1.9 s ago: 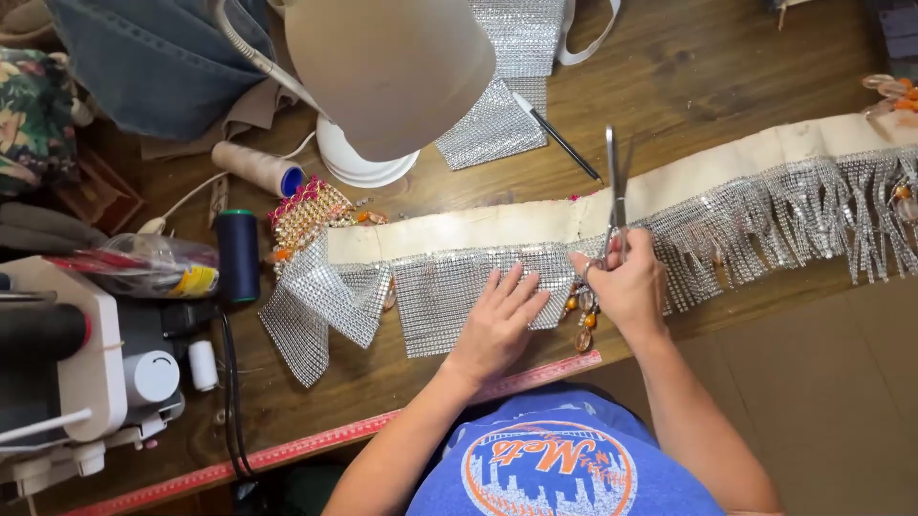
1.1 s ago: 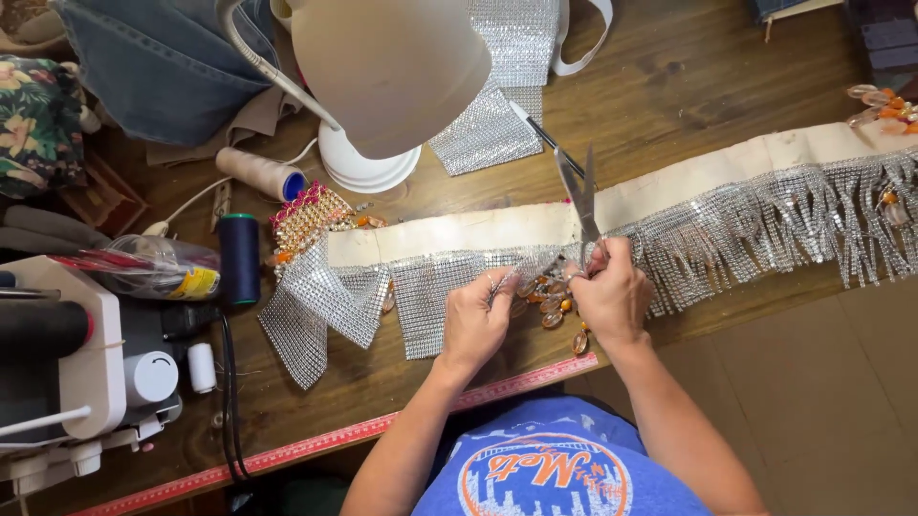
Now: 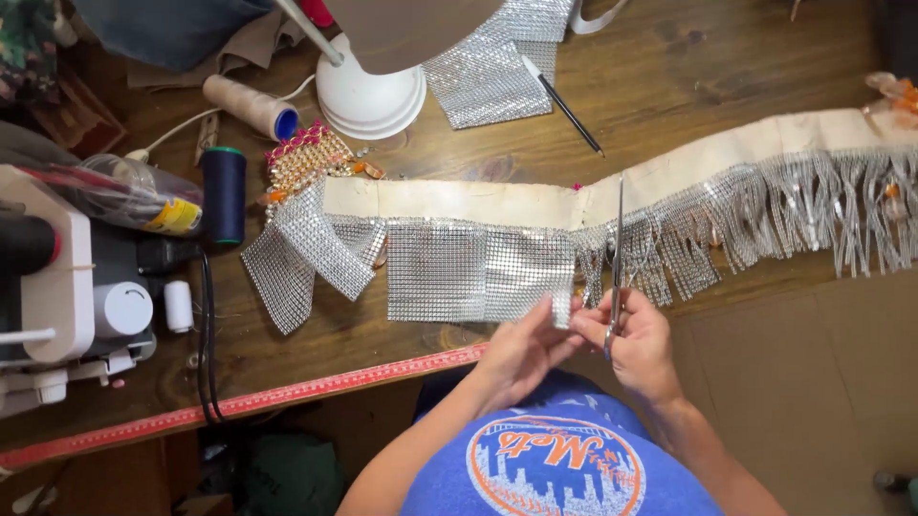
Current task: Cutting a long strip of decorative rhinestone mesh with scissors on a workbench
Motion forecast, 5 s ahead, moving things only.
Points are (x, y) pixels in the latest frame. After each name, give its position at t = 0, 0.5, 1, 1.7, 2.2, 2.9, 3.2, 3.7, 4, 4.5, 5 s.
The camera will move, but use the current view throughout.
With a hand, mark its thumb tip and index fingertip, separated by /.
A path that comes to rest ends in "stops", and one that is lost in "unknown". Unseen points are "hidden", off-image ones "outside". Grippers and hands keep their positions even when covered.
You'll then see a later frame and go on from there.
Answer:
metal scissors: (617, 275) (564, 383) (566, 369) (561, 358) (563, 364) (571, 340) (569, 338) (571, 324) (568, 324) (566, 325) (561, 383)
left hand: (555, 296)/(575, 301) (554, 312)/(555, 319) (558, 316)/(560, 329) (556, 315)/(560, 326) (543, 306)/(550, 311) (546, 311)/(547, 312) (544, 312)/(545, 310) (546, 313)/(547, 309) (546, 312)/(545, 312) (544, 315)/(544, 318) (546, 314)/(548, 332)
right hand: (576, 320)/(598, 307) (555, 438)/(541, 419) (551, 403)/(545, 399) (537, 397)/(542, 405) (542, 397)/(547, 409) (551, 356)/(552, 373) (545, 358)/(552, 373) (553, 344)/(551, 361) (542, 342)/(544, 355) (538, 342)/(541, 355) (558, 436)/(544, 423)

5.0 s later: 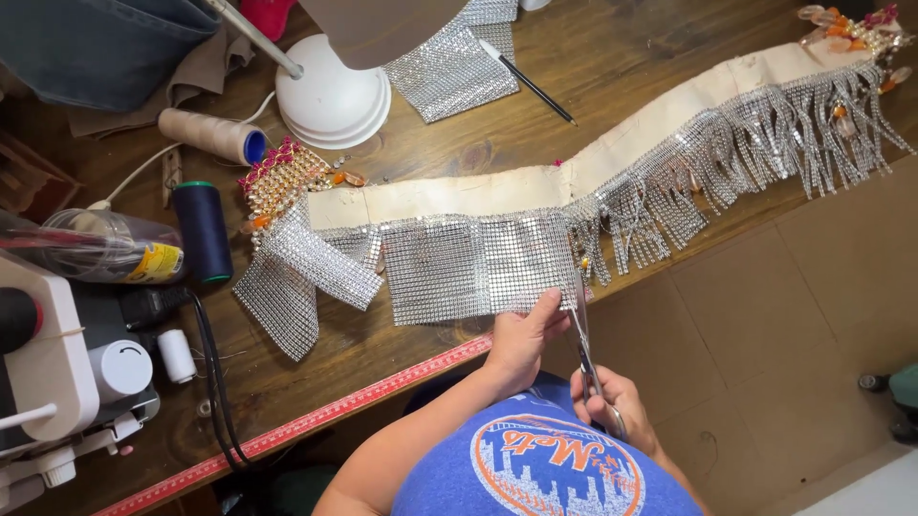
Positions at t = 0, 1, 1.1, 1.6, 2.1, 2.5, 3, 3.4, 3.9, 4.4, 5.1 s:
metal scissors: (585, 354) (577, 344) (579, 344) (575, 337) (580, 341) (580, 342) (582, 342) (582, 341) (578, 312) (578, 308) (580, 287)
left hand: (558, 291)/(563, 308) (564, 297)/(577, 303) (565, 297)/(578, 304) (565, 296)/(576, 304) (568, 297)/(578, 300) (570, 300)/(579, 306) (568, 297)/(576, 307) (567, 298)/(578, 300) (566, 302)/(564, 321) (538, 280)/(528, 309) (549, 291)/(548, 289)
right hand: (597, 404)/(575, 397) (579, 390)/(567, 389) (582, 391)/(566, 388) (551, 386)/(568, 388) (564, 384)/(574, 391) (573, 385)/(569, 386) (568, 381)/(578, 392) (566, 382)/(576, 392) (569, 340)/(556, 337) (564, 342)/(569, 351) (563, 305)/(562, 321)

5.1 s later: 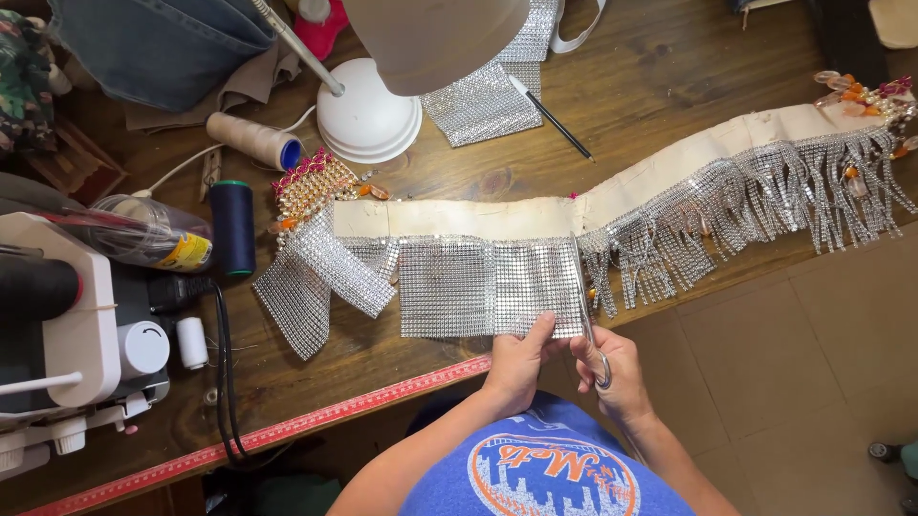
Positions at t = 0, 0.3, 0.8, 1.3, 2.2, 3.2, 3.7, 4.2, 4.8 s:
metal scissors: (587, 315) (586, 317) (594, 366) (583, 370) (582, 367) (582, 360) (579, 341) stops
left hand: (556, 316)/(555, 315) (555, 313)/(553, 312) (556, 315)/(561, 321) (559, 316)/(560, 326) stops
right hand: (569, 331)/(566, 347) (568, 336)/(565, 349) (602, 416)/(583, 414) (567, 410)/(575, 420) (575, 415)/(569, 414) (571, 391)/(573, 405) (566, 364)/(567, 381) (569, 359)/(566, 372) (561, 364)/(570, 376)

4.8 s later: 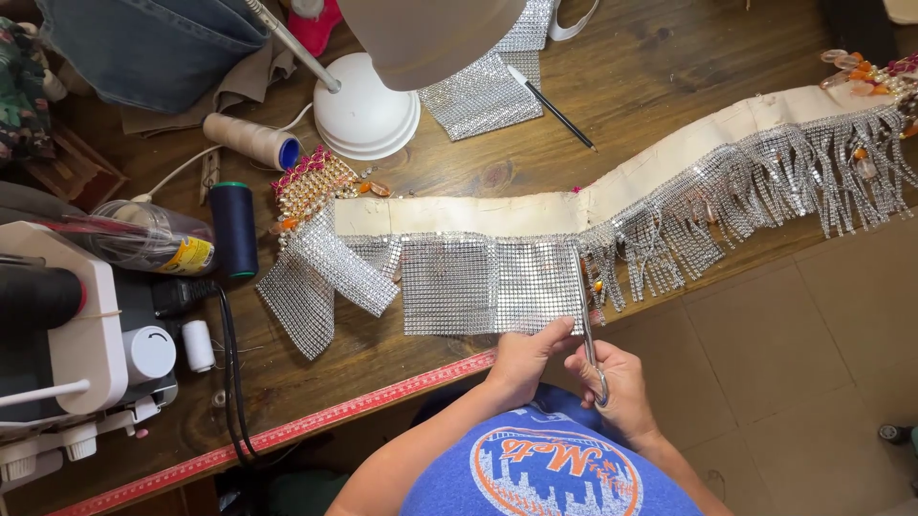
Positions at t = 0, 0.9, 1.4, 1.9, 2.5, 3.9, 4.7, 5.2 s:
metal scissors: (587, 328) (594, 371) (582, 368) (584, 366) (583, 346) (589, 357) (582, 368) (582, 366)
right hand: (568, 358)/(577, 370) (593, 422)/(587, 422) (558, 415)/(579, 420) (563, 415)/(578, 424) (568, 375)/(573, 387) (591, 391)/(576, 395) (574, 412)/(570, 415) (577, 412)/(571, 414)

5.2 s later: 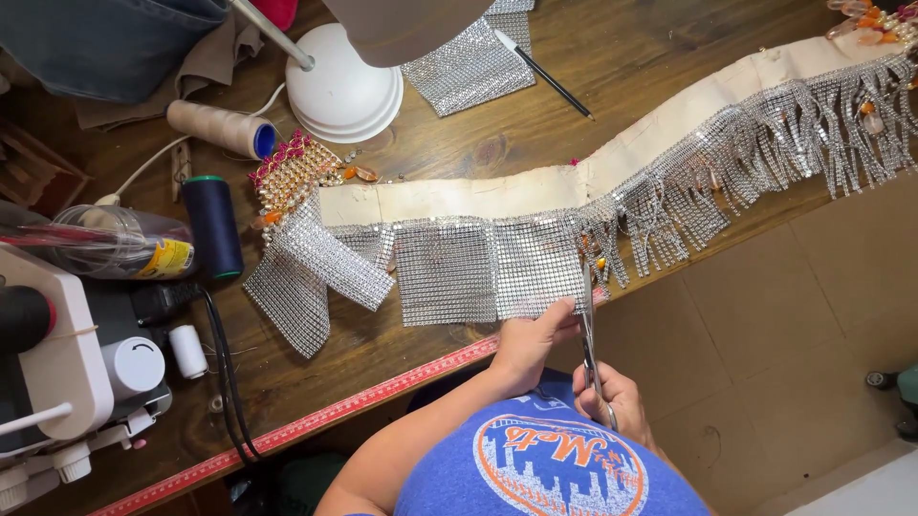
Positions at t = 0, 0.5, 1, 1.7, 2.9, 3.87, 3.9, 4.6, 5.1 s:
metal scissors: (590, 347) (589, 349) (587, 346) (585, 322) (585, 302) (683, 352) (683, 351) (667, 333) (648, 315)
left hand: (573, 301)/(574, 305) (571, 302)/(571, 302) (571, 301)/(575, 296) (571, 303)/(569, 303) (575, 299)/(568, 303) (560, 211)/(559, 221) (555, 209)/(560, 218) (582, 231)/(576, 213) (573, 218)/(569, 217)
right hand: (588, 396)/(580, 395) (587, 394)/(578, 396) (572, 394)/(584, 403) (574, 352)/(575, 364) (564, 319)/(574, 341) (667, 391)/(662, 398) (668, 389)/(663, 396) (640, 371)/(659, 375) (633, 359)/(641, 362)

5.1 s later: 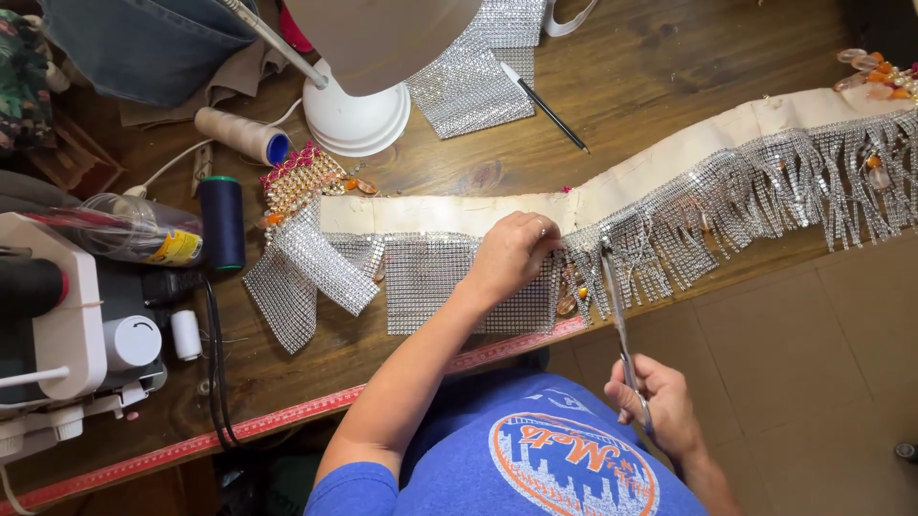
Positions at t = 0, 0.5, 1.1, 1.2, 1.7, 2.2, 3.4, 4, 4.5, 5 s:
metal scissors: (624, 344) (618, 327) (596, 305) (600, 296) (588, 271) (633, 298) (626, 264) (612, 289) (590, 397) (562, 388)
left hand: (556, 241)/(552, 240) (523, 218)/(524, 219) (540, 232)/(532, 227) (539, 234)/(532, 228) (543, 226)/(533, 224) (442, 304)/(430, 312) (521, 310)/(526, 321) (538, 319)/(541, 320) (550, 314)/(550, 307) (544, 331)/(544, 339)
right hand: (604, 386)/(614, 391) (589, 373)/(608, 375) (584, 353)/(631, 342) (605, 345)/(637, 325) (597, 313)/(621, 301) (617, 350)/(655, 341) (584, 298)/(609, 299) (549, 317)/(571, 316) (590, 455)/(576, 435) (548, 425)/(550, 429)

